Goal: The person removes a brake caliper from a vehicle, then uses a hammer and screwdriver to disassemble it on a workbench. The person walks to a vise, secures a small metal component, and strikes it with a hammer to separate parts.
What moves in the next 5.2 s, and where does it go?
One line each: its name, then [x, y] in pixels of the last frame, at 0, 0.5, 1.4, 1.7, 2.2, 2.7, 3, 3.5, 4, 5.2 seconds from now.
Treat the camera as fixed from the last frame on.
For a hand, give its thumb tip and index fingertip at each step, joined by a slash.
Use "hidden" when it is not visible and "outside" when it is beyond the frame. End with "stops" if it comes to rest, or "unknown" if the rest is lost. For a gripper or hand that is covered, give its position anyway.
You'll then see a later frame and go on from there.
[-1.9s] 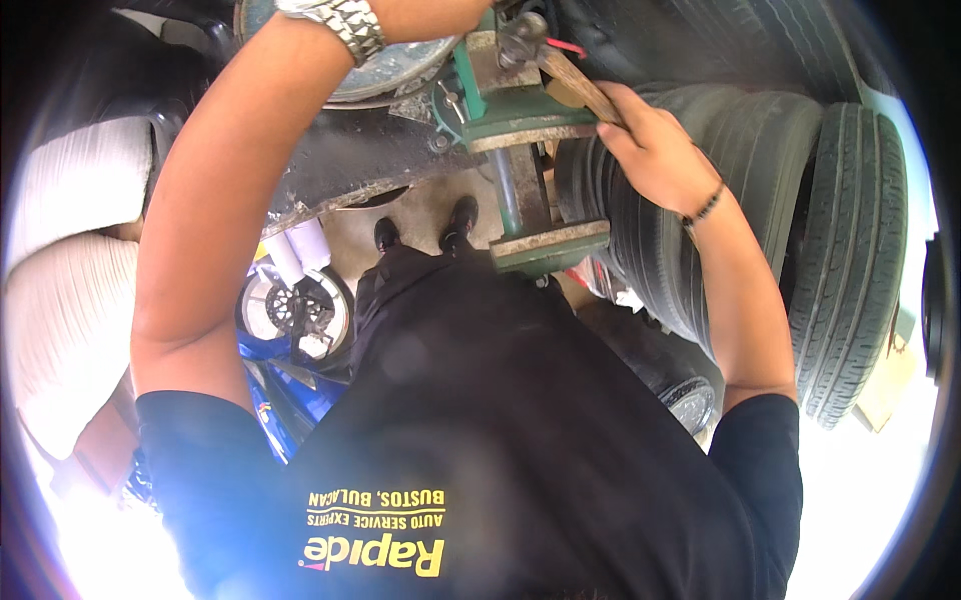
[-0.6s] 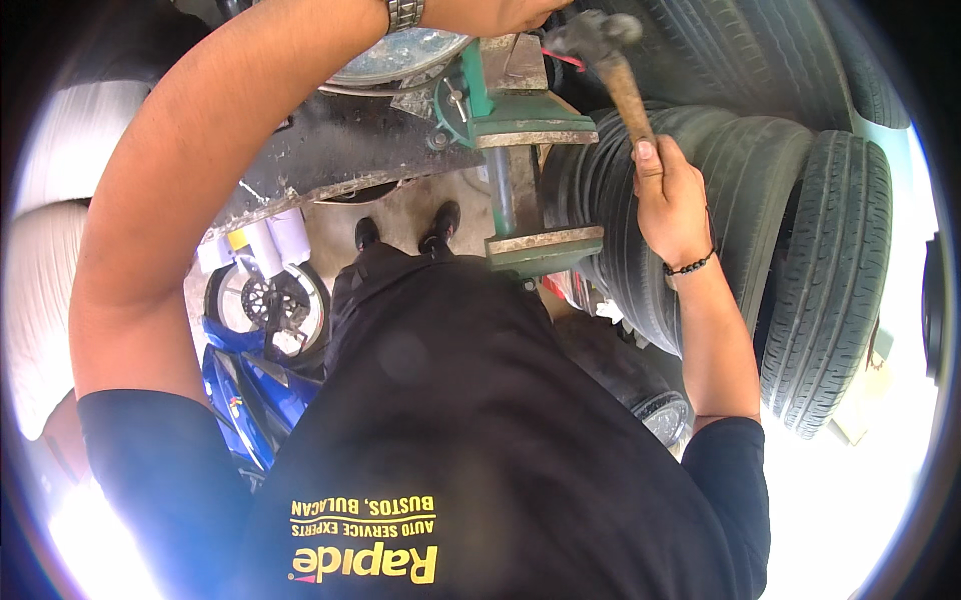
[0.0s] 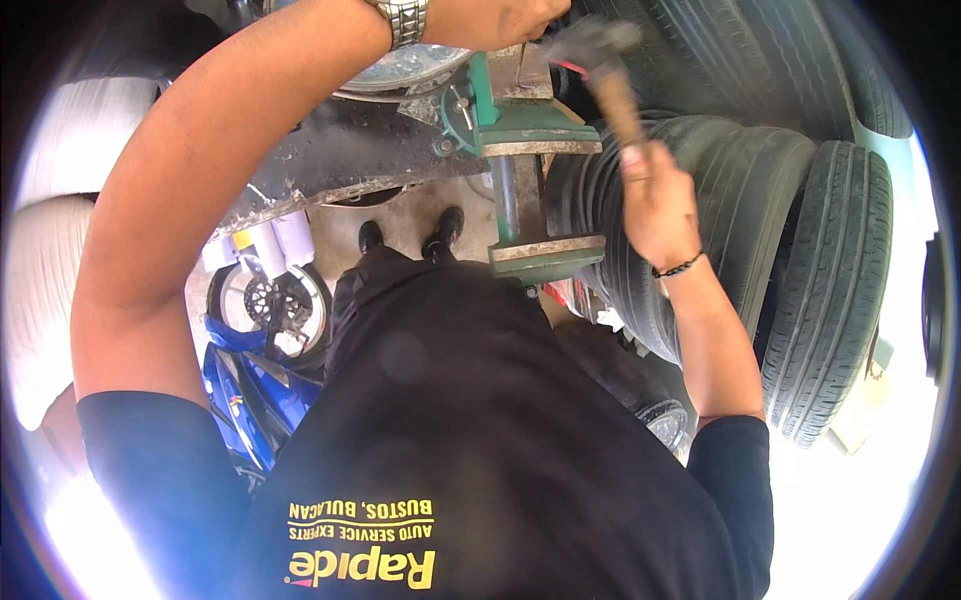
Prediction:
ball-peen hammer with wooden handle: [617, 105] [637, 110] [595, 133] [599, 127] [625, 116] [622, 151] [647, 143] [632, 137] [597, 116] [437, 264]
thin bent metal wire pin: [521, 63] hidden hidden hidden hidden [471, 46] [438, 114] [478, 105] [485, 111] [269, 212]
left hand: [528, 18]/[506, 8] [537, 6]/outside [668, 38]/[638, 25] [634, 22]/[589, 11] [619, 15]/[575, 9] [461, 39]/[457, 20] [412, 138]/[415, 121] [447, 167]/[460, 117] [445, 162]/[460, 124] [311, 246]/[329, 240]
right hand: [632, 142]/[642, 163] [640, 163]/[637, 179] [608, 180]/[607, 190] [622, 165]/[620, 171] [641, 159]/[638, 168] [636, 197]/[621, 201] [654, 188]/[632, 192] [650, 178]/[633, 182] [630, 149]/[619, 156] [461, 331]/[471, 277]

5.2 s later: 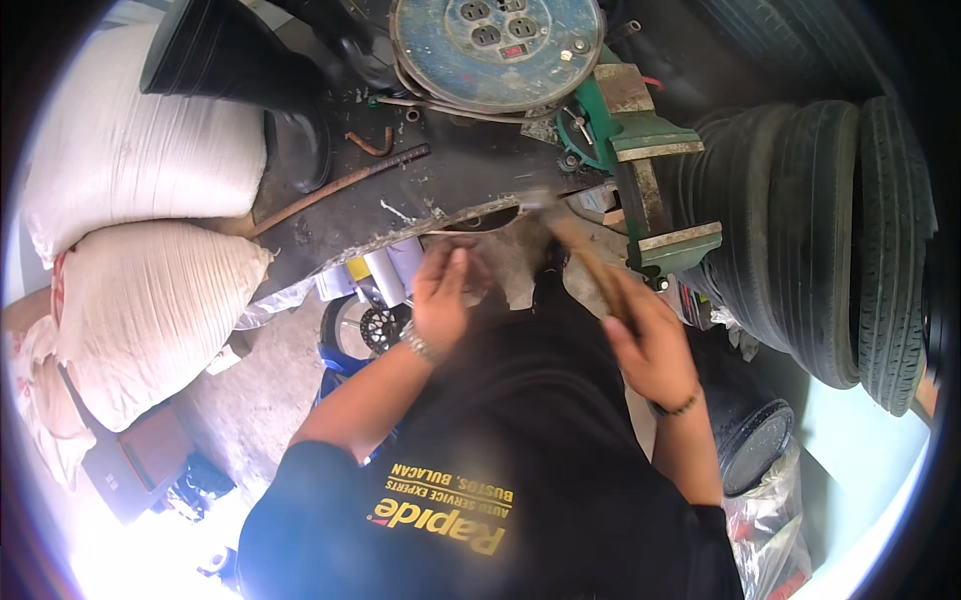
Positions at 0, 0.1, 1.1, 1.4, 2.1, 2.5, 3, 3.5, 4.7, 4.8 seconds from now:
ball-peen hammer with wooden handle: [586, 258] [509, 243] [443, 194] stops
thin bent metal wire pin: [417, 222] [402, 232] [537, 225] [525, 202] [527, 243] [515, 204] [433, 233] [376, 258] [516, 221] [475, 223]
steel handle of green vise: [661, 283] [661, 283] [612, 268] [641, 287] [607, 270] [623, 282] [602, 274] [692, 253] [590, 260] [685, 248]
left hand: [465, 250]/[480, 244] [430, 263]/[446, 257] [526, 250]/[534, 242] [524, 230]/[530, 217] [539, 272]/[542, 263] [515, 218]/[517, 208] [437, 251]/[443, 244] [379, 266]/[380, 253] [496, 244]/[504, 233] [468, 238]/[475, 228]
right hand: [613, 316]/[619, 265] [550, 286]/[546, 241] [590, 275]/[596, 263] [626, 339]/[611, 277] [612, 283]/[610, 244] [613, 321]/[606, 293] [587, 318]/[580, 272] [644, 287]/[646, 260] [615, 286]/[621, 237] [628, 294]/[645, 244]

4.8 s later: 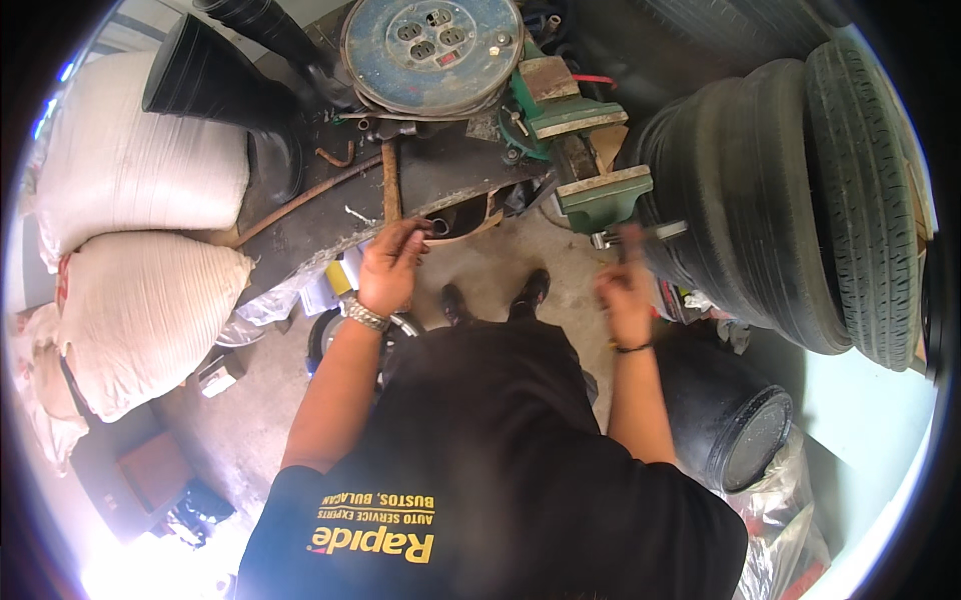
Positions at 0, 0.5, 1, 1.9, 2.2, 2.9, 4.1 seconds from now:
thin bent metal wire pin: [425, 222] [414, 252] [413, 195] [408, 232] [410, 248] [396, 259] [487, 176]
steel handle of green vise: [643, 234] [624, 228] [544, 253] [564, 236] [603, 226] [645, 204] [597, 209]
left hand: [419, 236]/[426, 227] [407, 243]/[426, 240] [421, 227]/[439, 228] [401, 236]/[422, 241] [398, 239]/[419, 243] [372, 236]/[389, 237] [470, 203]/[467, 198]
right hand: [584, 281]/[597, 231] [611, 260]/[625, 212] [554, 286]/[562, 244] [556, 297]/[552, 240] [591, 261]/[614, 222] [602, 246]/[632, 206] [590, 241]/[607, 201]

